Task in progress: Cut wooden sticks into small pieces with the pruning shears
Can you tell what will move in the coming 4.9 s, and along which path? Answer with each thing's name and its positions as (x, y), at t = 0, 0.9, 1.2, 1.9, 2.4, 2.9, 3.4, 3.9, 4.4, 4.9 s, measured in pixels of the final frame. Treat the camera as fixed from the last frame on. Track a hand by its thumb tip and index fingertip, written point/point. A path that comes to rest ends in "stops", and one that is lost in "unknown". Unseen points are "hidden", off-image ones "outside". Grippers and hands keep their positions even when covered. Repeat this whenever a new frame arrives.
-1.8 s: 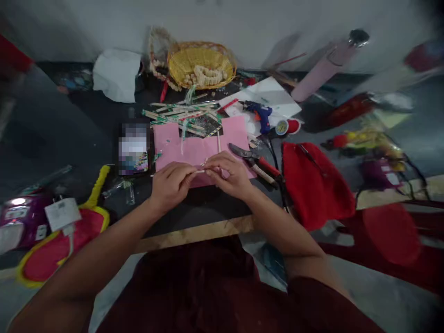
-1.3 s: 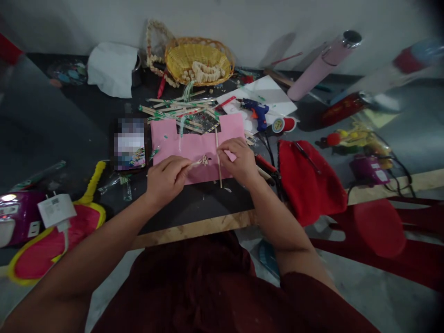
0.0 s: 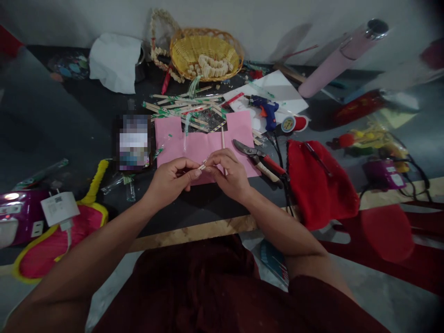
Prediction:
pruning shears: (258, 158) (258, 158) (258, 158) (258, 158) (258, 158) (258, 158) (258, 158) (259, 158) (291, 148) (229, 170)
thin wooden stick: (196, 171) (197, 174) (197, 175) (197, 174) (197, 173) (197, 174) (195, 164) (193, 165) (191, 162) (188, 158)
small wooden stick piece: (202, 167) (202, 171) (202, 174) (203, 171) (202, 170) (202, 171) (210, 160) hidden hidden hidden
left hand: (203, 173)/(201, 172) (203, 174)/(204, 176) (204, 178)/(202, 181) (201, 175)/(201, 174) (200, 174)/(202, 174) (201, 174)/(201, 174) (196, 168)/(196, 169) (196, 167)/(195, 169) (196, 165)/(196, 163) (190, 161)/(192, 162)
right hand: (207, 166)/(206, 169) (205, 173)/(203, 173) (205, 177)/(203, 178) (204, 175)/(203, 176) (204, 174)/(203, 175) (204, 174)/(202, 175) (215, 163)/(213, 165) (258, 166)/(262, 164) (272, 169)/(275, 155) (236, 186)/(227, 177)

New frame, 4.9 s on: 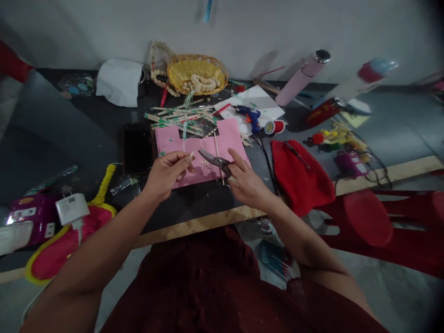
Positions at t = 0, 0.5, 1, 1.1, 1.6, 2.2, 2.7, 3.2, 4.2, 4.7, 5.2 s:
pruning shears: (224, 166) (216, 168) (216, 169) (216, 169) (216, 170) (220, 171) (218, 173) (219, 173) (222, 171) stops
thin wooden stick: (190, 156) (191, 162) (193, 163) (193, 163) (192, 166) (196, 169) stops
left hand: (192, 158)/(193, 160) (198, 162)/(196, 169) (200, 165)/(196, 172) (199, 165)/(196, 174) (200, 167)/(196, 176) (205, 171)/(203, 172) (202, 171)/(200, 177) (204, 173)/(201, 180) (204, 171)/(200, 175) (205, 171)/(199, 177) (205, 173)/(198, 181)
right hand: (231, 180)/(223, 173) (220, 183)/(216, 173) (219, 184)/(219, 160) (219, 184)/(216, 159) (224, 181)/(215, 159) (229, 183)/(218, 161) (227, 184)/(217, 160) (228, 186)/(216, 161) (230, 183)/(221, 159) stops

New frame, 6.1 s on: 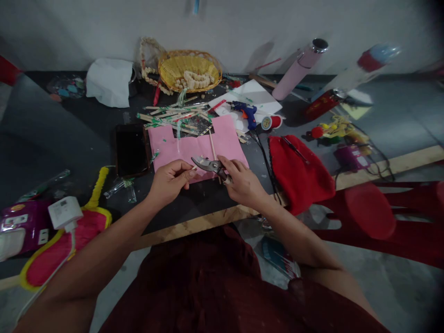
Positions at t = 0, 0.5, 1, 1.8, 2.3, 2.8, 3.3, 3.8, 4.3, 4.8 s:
pruning shears: (220, 169) (219, 170) (219, 170) (220, 173) (249, 152) (250, 150) (250, 146) stops
thin wooden stick: (192, 169) (191, 170) (192, 172) (195, 180) (190, 161) (195, 165) (196, 170) (195, 174) (191, 174) (190, 165)
left hand: (198, 171)/(194, 174) (198, 171)/(195, 177) (199, 172)/(194, 179) (202, 176)/(198, 184) (191, 164)/(189, 170) (192, 168)/(193, 171) (192, 172)/(196, 173) (196, 176)/(191, 182) (192, 173)/(191, 179) (189, 166)/(189, 168)
right hand: (229, 181)/(218, 157) (224, 182)/(216, 157) (231, 180)/(218, 159) (227, 182)/(218, 159) (244, 164)/(248, 145) (234, 151)/(229, 150) (201, 166)/(206, 178) (200, 176)/(205, 184) (204, 172)/(201, 185) (209, 156)/(203, 157)

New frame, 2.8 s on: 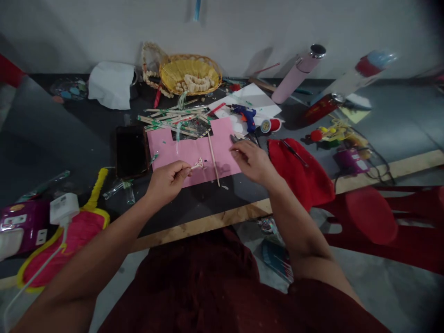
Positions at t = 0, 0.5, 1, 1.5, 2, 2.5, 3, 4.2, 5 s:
thin wooden stick: (194, 167) (194, 173) (194, 176) (190, 176) (189, 167) (189, 166) (185, 162) (188, 163) (189, 169)
small wooden stick piece: hidden hidden hidden hidden hidden hidden hidden (203, 157) (193, 166)
left hand: (190, 170)/(192, 173) (191, 174)/(195, 175) (195, 179)/(190, 184) (191, 175)/(190, 181) (188, 168)/(188, 170) (187, 169)/(189, 166) (182, 166)/(186, 160) (185, 167)/(189, 164) (190, 171)/(193, 169)
right hand: (233, 154)/(228, 153) (200, 168)/(204, 180) (199, 178)/(203, 186) (202, 174)/(200, 187) (208, 159)/(203, 159) (211, 153)/(212, 158) (208, 161)/(200, 160) (207, 160)/(204, 157) (194, 168)/(196, 169)

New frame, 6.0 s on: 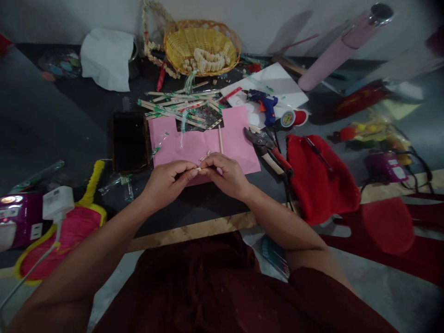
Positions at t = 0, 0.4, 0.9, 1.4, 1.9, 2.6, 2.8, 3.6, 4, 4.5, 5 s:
pruning shears: (267, 147) (267, 147) (267, 147) (267, 147) (267, 147) (267, 147) (267, 147) (314, 134) (234, 133) (208, 152) (207, 156)
thin wooden stick: (195, 170) (195, 169) (194, 169) (194, 170) (194, 169) (194, 165) (193, 165) (192, 162) (175, 149) (174, 151) (179, 157)
small wooden stick piece: (199, 168) (199, 168) (199, 168) (198, 167) (199, 167) (209, 159) hidden hidden hidden hidden hidden
left hand: (198, 172)/(201, 171) (198, 172)/(199, 171) (194, 170)/(190, 170) (194, 171)/(192, 170) (193, 171)/(191, 170) (192, 168)/(190, 167) (193, 169)/(190, 167) (191, 166)/(189, 167) (176, 152)/(173, 156) (180, 151)/(176, 156) (185, 156)/(179, 160)
right hand: (201, 170)/(200, 172) (202, 170)/(201, 172) (198, 172)/(199, 171) (198, 171)/(199, 170) (198, 171)/(198, 171) (210, 157)/(207, 157) (222, 154)/(220, 151) (296, 148)/(297, 147) (237, 163)/(224, 141) (223, 169)/(210, 156) (218, 172)/(209, 159)

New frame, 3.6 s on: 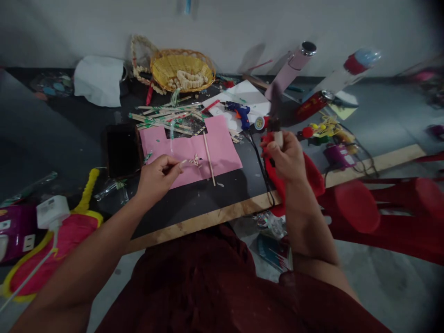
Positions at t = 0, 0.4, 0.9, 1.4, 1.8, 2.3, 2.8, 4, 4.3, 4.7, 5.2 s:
pruning shears: (275, 132) (214, 136) (195, 155) (195, 157) (194, 161) stops
thin wooden stick: (182, 163) (167, 151) (166, 153) (170, 158) (171, 161) (168, 164) (170, 162) (171, 166) stops
left hand: (181, 166)/(180, 167) (168, 154)/(165, 158) (171, 152)/(168, 158) (176, 156)/(171, 161) (176, 160)/(173, 164) (177, 163)/(177, 167) (178, 161)/(177, 165) (180, 165)/(182, 169) (180, 165)/(181, 170) (181, 164)/(175, 168) (180, 164)/(178, 171)
right hand: (263, 144)/(265, 144) (220, 160)/(207, 142) (210, 168)/(197, 157) (206, 170)/(197, 160) (205, 170)/(194, 149) (208, 171)/(193, 147) (208, 168)/(195, 151) stops

